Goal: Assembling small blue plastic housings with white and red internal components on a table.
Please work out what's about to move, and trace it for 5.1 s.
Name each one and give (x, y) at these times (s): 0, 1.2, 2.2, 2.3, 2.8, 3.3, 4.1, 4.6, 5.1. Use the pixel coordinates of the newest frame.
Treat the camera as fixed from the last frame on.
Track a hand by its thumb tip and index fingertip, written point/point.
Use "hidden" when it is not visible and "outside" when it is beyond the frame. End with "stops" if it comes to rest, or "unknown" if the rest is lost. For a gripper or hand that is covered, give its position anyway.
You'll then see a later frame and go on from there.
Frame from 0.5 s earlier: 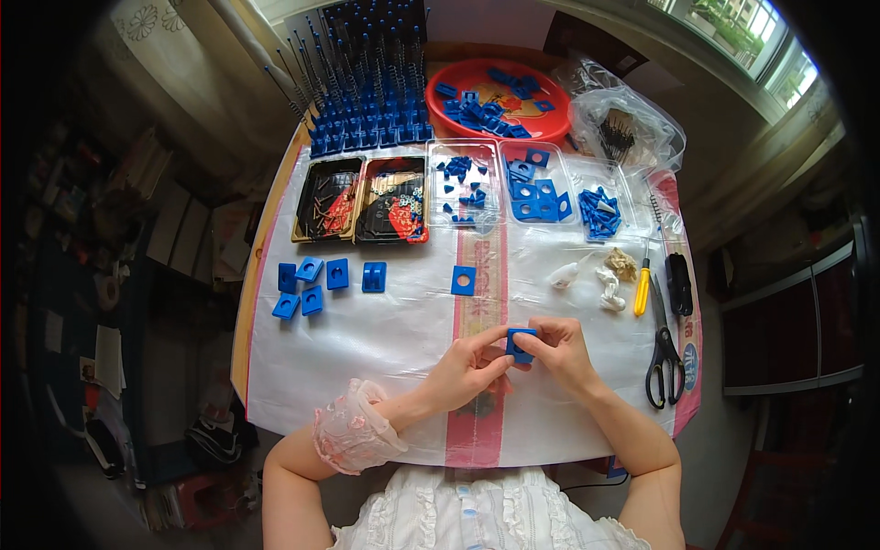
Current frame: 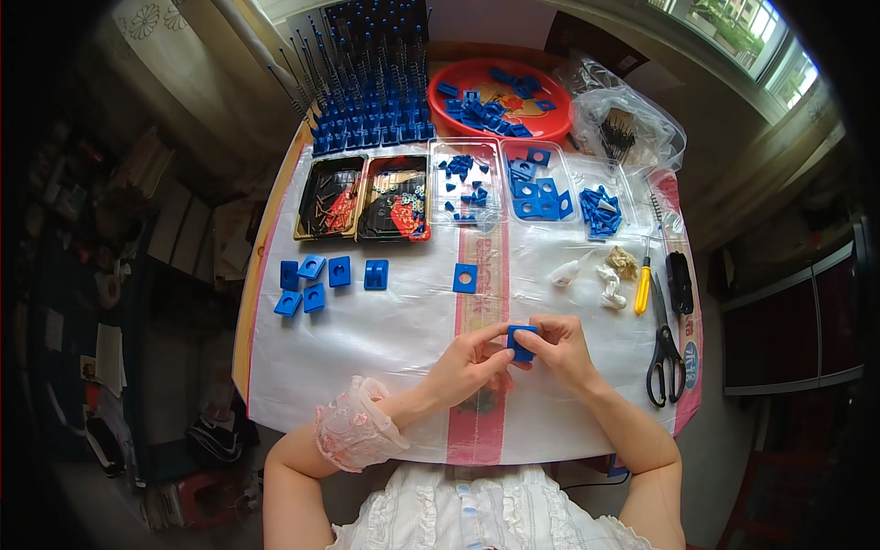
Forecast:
assembled blue plastic housing: (521, 342) (520, 341) (519, 341) (519, 341) (519, 342) (513, 331) (356, 313) (339, 305) (338, 309)
left hand: (511, 354)/(524, 327) (511, 352)/(520, 322) (510, 352)/(521, 325) (510, 352)/(521, 325) (511, 353)/(521, 324) (505, 339)/(518, 320) (350, 318)/(343, 308) (327, 305)/(319, 300) (378, 275)/(364, 268)
right hand: (520, 333)/(528, 350) (527, 332)/(535, 350) (527, 331)/(532, 350) (527, 331)/(532, 350) (527, 332)/(533, 351) (544, 314)/(538, 343) (526, 324)/(531, 345) stops

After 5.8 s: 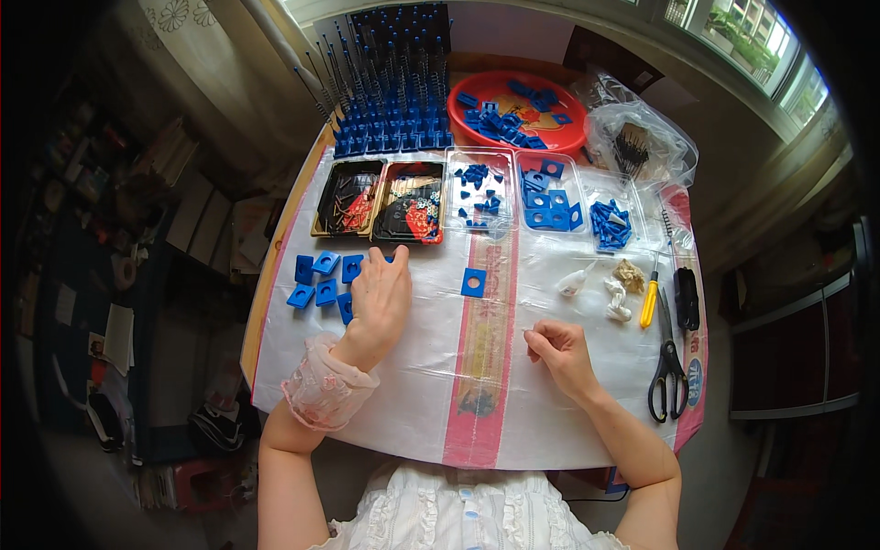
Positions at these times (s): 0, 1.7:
blue ribbed plastic base: (389, 261) (427, 291)
flat blue plate with round hole: (473, 283) (529, 331)
left hand: (401, 273)/(396, 261) (515, 332)/(529, 334)
right hand: (528, 334)/(533, 354) (543, 323)/(538, 332)

